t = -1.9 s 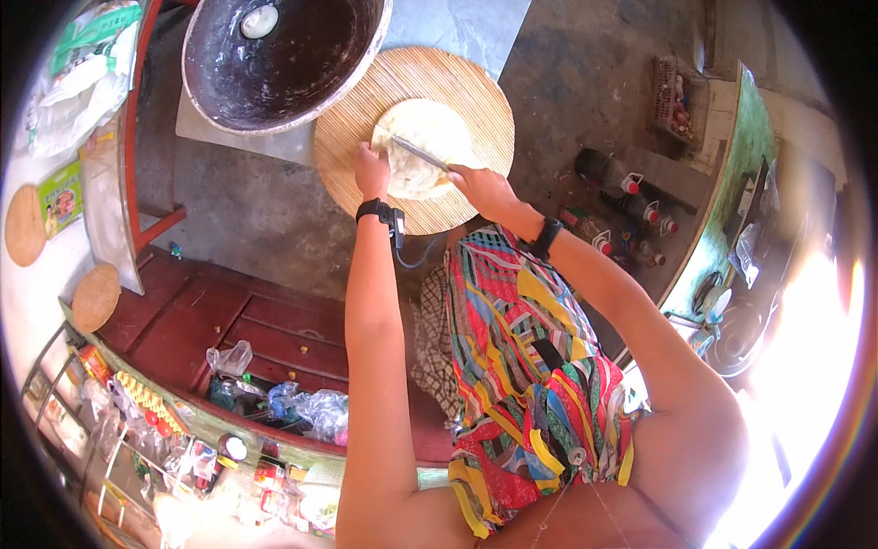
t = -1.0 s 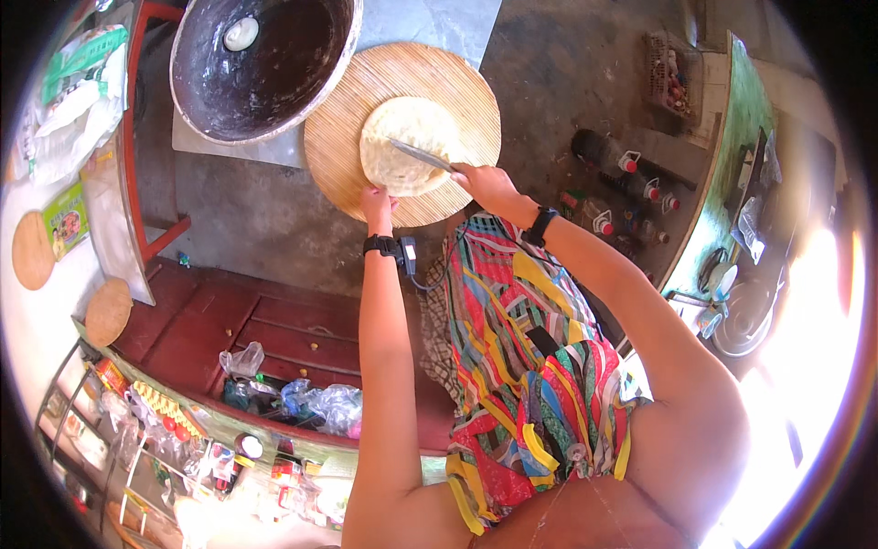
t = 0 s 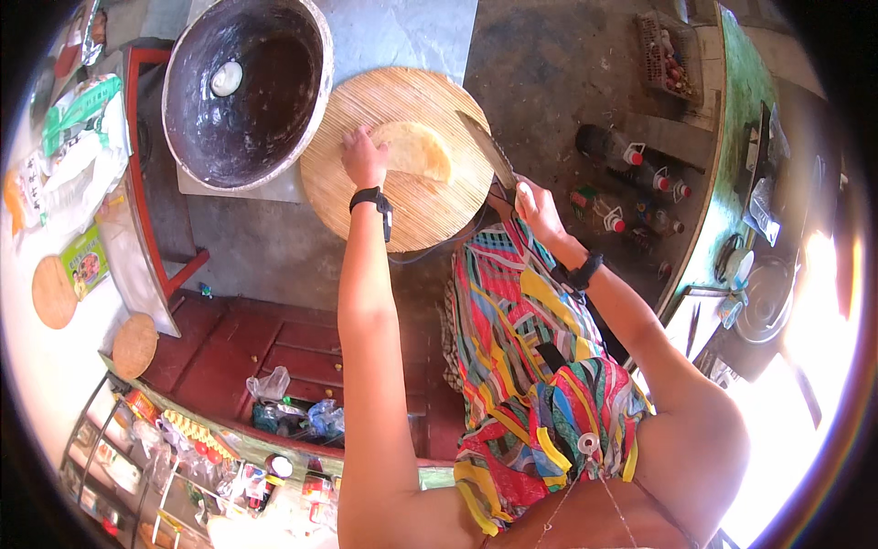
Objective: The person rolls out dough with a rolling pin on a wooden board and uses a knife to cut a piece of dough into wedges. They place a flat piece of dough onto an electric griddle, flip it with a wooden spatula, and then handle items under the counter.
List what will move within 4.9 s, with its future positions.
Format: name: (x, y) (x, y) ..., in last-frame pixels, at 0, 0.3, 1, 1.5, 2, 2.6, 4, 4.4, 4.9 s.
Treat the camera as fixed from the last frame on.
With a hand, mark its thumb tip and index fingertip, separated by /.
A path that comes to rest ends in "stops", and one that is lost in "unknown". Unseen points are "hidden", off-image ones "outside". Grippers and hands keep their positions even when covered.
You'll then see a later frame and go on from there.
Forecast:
metal cleaver: (487, 147) (457, 151) (415, 168) (398, 172) (396, 158) (396, 151) (383, 137) (415, 125) (415, 125)
cooked golden flatbread: (412, 148) (405, 163) (434, 157) (419, 160) (414, 152) (410, 150) (417, 186) (420, 173) (435, 172)
left hand: (383, 141)/(366, 129) (386, 177)/(377, 188) (412, 176)/(392, 176) (406, 179)/(384, 175) (396, 171)/(381, 179) (375, 158)/(397, 170) (416, 235)/(419, 229) (444, 252)/(450, 249) (440, 270)/(440, 265)
right hand: (519, 182)/(507, 185) (490, 187)/(484, 186) (448, 187)/(450, 177) (435, 189)/(439, 180) (424, 184)/(430, 177) (425, 161)/(435, 162) (439, 137)/(413, 120) (439, 172)/(431, 137) (446, 167)/(440, 148)

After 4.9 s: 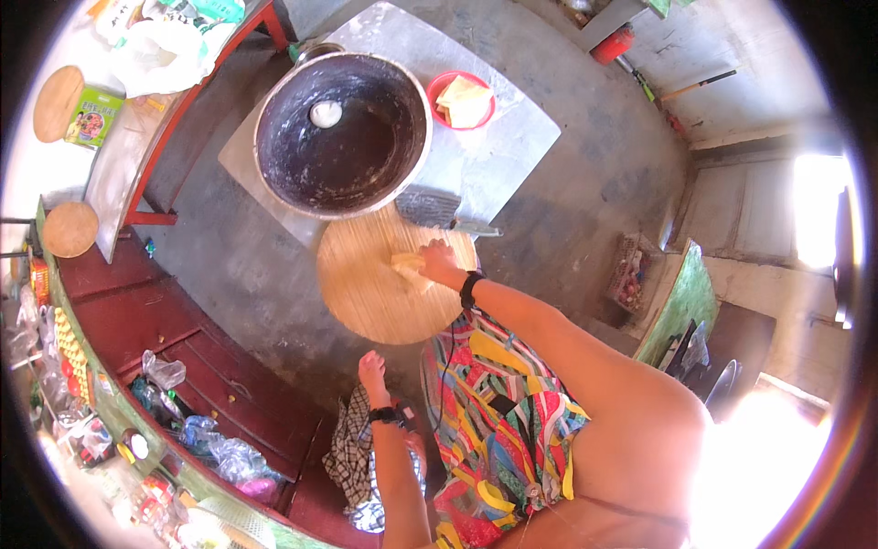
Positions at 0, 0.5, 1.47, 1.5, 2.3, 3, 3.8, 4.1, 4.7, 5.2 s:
cooked golden flatbread: (414, 268) (469, 154) (468, 113) (470, 115) (505, 159) hidden hidden hidden hidden hidden
tapered wooden rolling pin: hidden hidden hidden hidden (579, 485) (579, 485) (579, 485) (579, 485) (579, 485) (596, 475)
left hand: (372, 351)/(373, 348) (401, 371)/(401, 368) (440, 395)/(439, 390) (441, 396)/(440, 392) (492, 431)/(488, 424) (521, 429)/(518, 428) (542, 442)/(539, 442) (554, 434)/(551, 435) (568, 415)/(570, 412) (586, 409)/(594, 407)
right hand: (421, 271)/(424, 255) (474, 163)/(475, 156) (491, 127)/(483, 116) (494, 129)/(488, 119) (464, 375)/(450, 375) (443, 390)/(435, 392) (464, 454)/(459, 452) (464, 465)/(460, 464) (494, 480)/(494, 478) (535, 484)/(537, 481)

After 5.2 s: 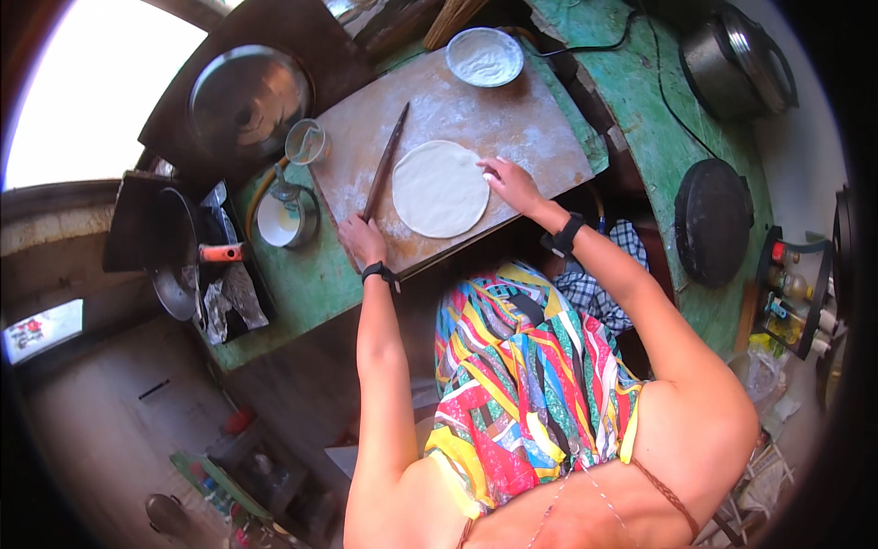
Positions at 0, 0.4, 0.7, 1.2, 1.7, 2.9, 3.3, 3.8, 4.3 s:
tapered wooden rolling pin: (386, 163) (425, 217) (414, 200) (460, 217) (444, 192) (430, 191) (434, 189) (451, 219) (490, 163)
left hand: (369, 227)/(356, 220) (414, 254)/(406, 248) (409, 236)/(377, 224) unknown
right hand: (487, 182)/(480, 171) (457, 176)/(442, 147) (444, 171)/(437, 139) (509, 215)/(507, 178) (491, 185)/(495, 149) (478, 187)/(474, 153) (479, 189)/(474, 156) (507, 227)/(502, 210) (524, 218)/(532, 209)

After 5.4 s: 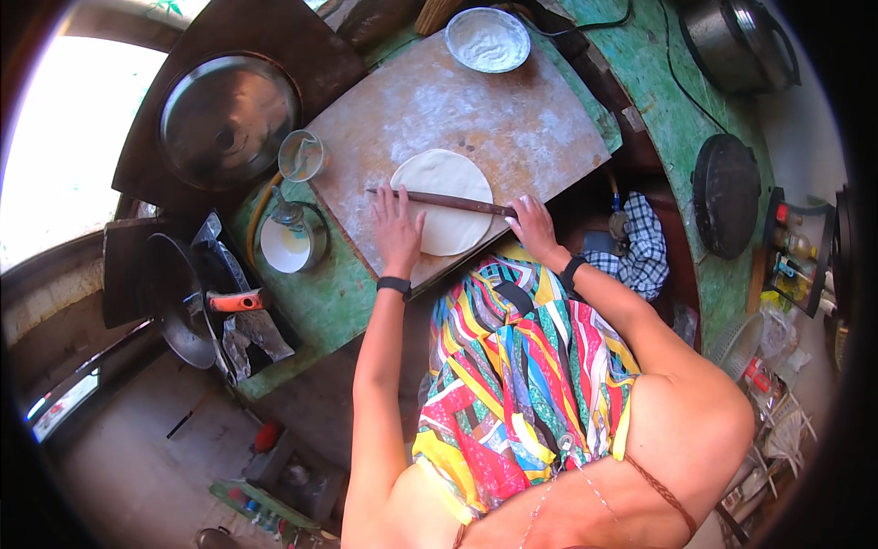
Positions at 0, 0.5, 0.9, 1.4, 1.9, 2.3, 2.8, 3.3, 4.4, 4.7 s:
tapered wooden rolling pin: (453, 202) (452, 145) (449, 196) (462, 196) (462, 174) (456, 217) (468, 203) (440, 194) (520, 150) (590, 200)
left hand: (420, 213)/(398, 187) (416, 142)/(388, 117) (423, 225)/(401, 186) (432, 230)/(411, 189) (437, 195)/(414, 160) (410, 238)/(411, 220) (423, 228)/(418, 217) (409, 228)/(379, 212) (402, 250)/(380, 229) (372, 249)/(352, 236)
right hand: (510, 221)/(512, 204) (501, 142)/(507, 117) (498, 235)/(497, 198) (504, 233)/(503, 198) (506, 190)/(510, 156) (506, 234)/(502, 204) (507, 202)/(507, 172) (451, 160)/(445, 128) (529, 172)/(537, 157) (654, 221)/(680, 209)

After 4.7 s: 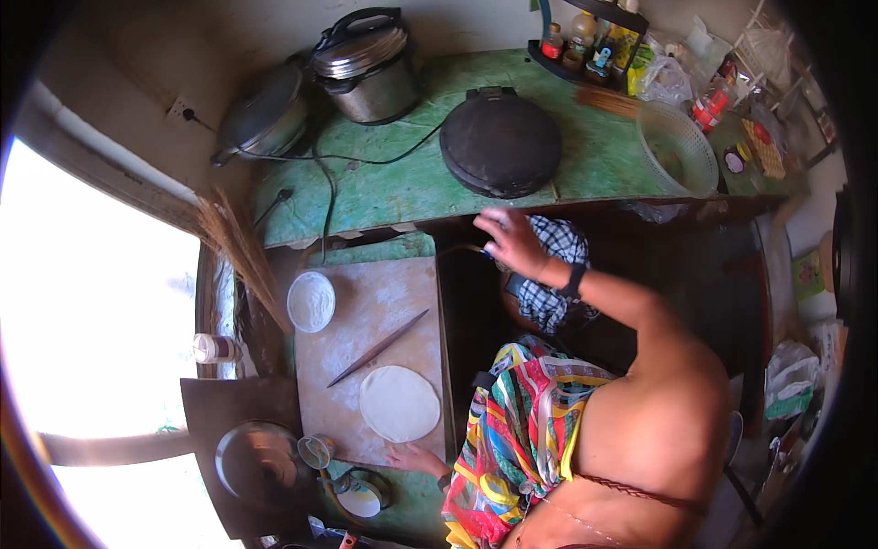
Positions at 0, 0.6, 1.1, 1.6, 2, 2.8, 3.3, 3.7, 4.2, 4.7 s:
tapered wooden rolling pin: (377, 349) (377, 349) (377, 349) (377, 349) (377, 349) (397, 346) (600, 192) (620, 166) (622, 161) (562, 167)
black electric griddle lid: (501, 141) (509, 132) (495, 54) (485, 39) (507, 31) stops
right hand: (491, 245)/(481, 220) (520, 182)/(503, 146) (493, 4)/outside outside (447, 186)/(434, 176) (435, 336)/(437, 328) (638, 238)/(637, 223) (646, 196)/(642, 178) (659, 178)/(649, 170) (580, 189)/(574, 195)

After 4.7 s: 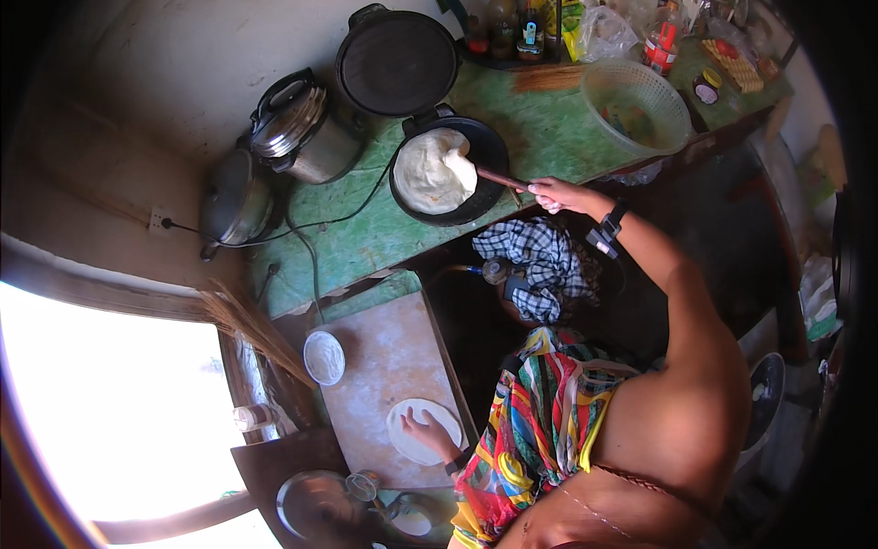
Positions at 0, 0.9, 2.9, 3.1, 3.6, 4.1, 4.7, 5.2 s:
tapered wooden rolling pin: (499, 178) (499, 169) (392, 343) stops
black electric griddle lid: (398, 63) (398, 63) (398, 63) (393, 65) (391, 117) (514, 182) (514, 182) hidden
left hand: (424, 413)/(409, 409) (427, 414)/(413, 411) (450, 441)/(436, 444) (458, 445)/(445, 447) (489, 455)/(480, 460) (550, 486)/(541, 493) outside outside
right hand: (531, 188)/(527, 195) (547, 198)/(541, 178) (411, 6)/outside (388, 0)/outside (419, 84)/(417, 73) (507, 229)/(486, 224) (559, 519)/(549, 528) outside

